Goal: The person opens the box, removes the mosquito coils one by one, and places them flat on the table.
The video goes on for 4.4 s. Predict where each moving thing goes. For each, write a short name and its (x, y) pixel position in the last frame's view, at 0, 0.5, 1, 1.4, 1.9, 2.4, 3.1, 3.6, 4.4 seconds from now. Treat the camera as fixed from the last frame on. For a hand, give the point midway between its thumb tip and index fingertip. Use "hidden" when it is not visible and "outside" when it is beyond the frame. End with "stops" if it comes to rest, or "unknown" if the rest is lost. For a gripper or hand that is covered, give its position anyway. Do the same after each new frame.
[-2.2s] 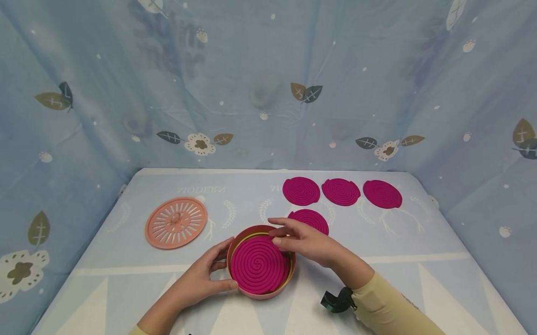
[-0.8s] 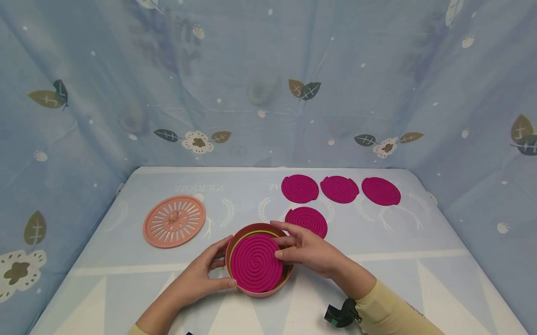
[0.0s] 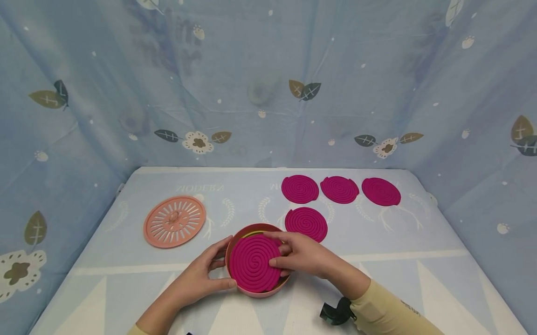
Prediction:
magenta spiral mosquito coil: (256, 263) (256, 262) (263, 250) (278, 242) (301, 233) (323, 233) (346, 228) (353, 226) (363, 221)
right hand: (263, 251) (264, 249) (275, 239) (290, 231) (316, 228) (338, 229) (363, 225) (370, 224) (379, 223)

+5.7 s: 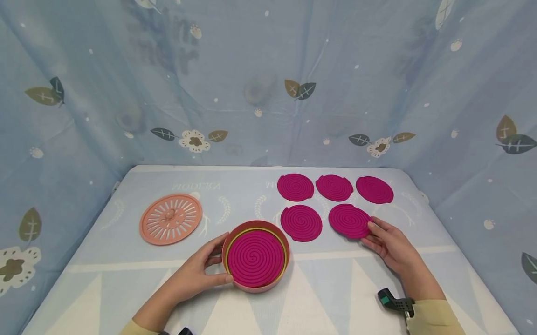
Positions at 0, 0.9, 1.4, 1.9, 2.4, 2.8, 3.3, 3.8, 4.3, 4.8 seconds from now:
right hand: (369, 222) (382, 223) (383, 224) (384, 223) (384, 224) (385, 218) (351, 210) (318, 209) (293, 216) (271, 224)

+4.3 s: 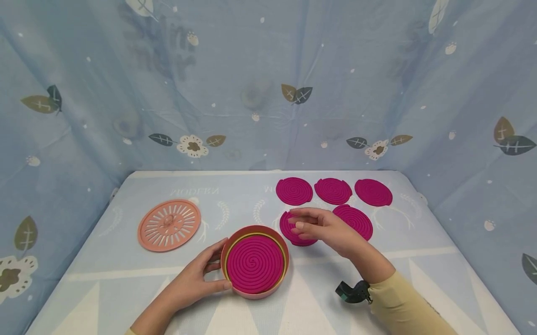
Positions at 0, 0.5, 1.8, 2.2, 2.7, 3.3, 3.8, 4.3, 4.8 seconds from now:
magenta spiral mosquito coil: (255, 264) (255, 264) (255, 264) (255, 264) (257, 263) (257, 264) (257, 263) (258, 258) (273, 247)
right hand: (291, 221) (270, 229) (260, 227) (261, 227) (264, 236) (265, 243) (264, 251) (268, 246) (286, 234)

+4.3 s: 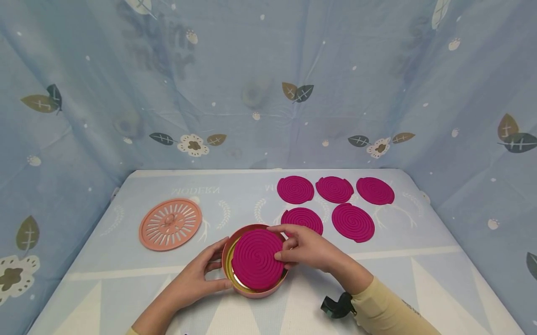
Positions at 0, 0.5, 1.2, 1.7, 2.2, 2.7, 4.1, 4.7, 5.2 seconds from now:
magenta spiral mosquito coil: (259, 258) (274, 246) (290, 238) (308, 231) (336, 226) (350, 225) (387, 218) (397, 218) (398, 222)
right hand: (268, 245) (287, 234) (303, 227) (325, 224) (352, 222) (367, 223) (405, 221) (416, 222) (417, 225)

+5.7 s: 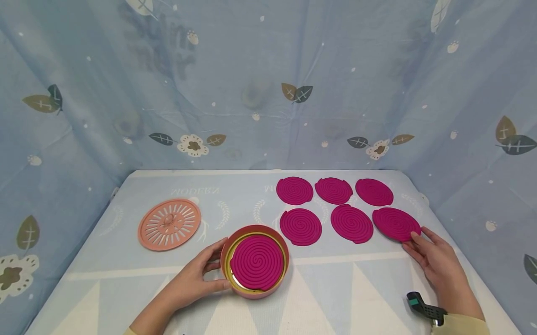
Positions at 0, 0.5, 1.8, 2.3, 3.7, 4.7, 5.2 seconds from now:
right hand: (418, 230) (429, 235) (428, 234) (423, 229) (301, 216) (254, 235) (245, 239)

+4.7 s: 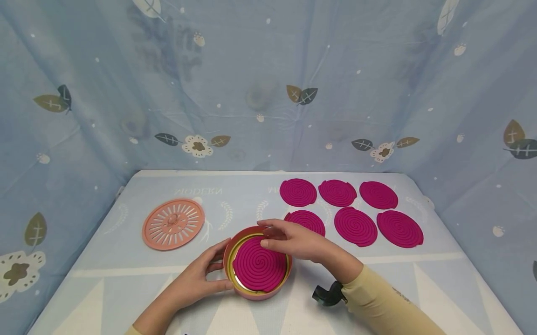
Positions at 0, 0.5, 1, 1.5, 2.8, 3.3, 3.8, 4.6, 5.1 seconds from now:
magenta spiral mosquito coil: (260, 264) (259, 265) (255, 268) (256, 268) (256, 266) (255, 265) (254, 265) (258, 259) (268, 248)
right hand: (257, 235) (248, 239) (248, 241) (250, 235) (265, 239) (265, 248) (260, 254) (269, 246) (282, 236)

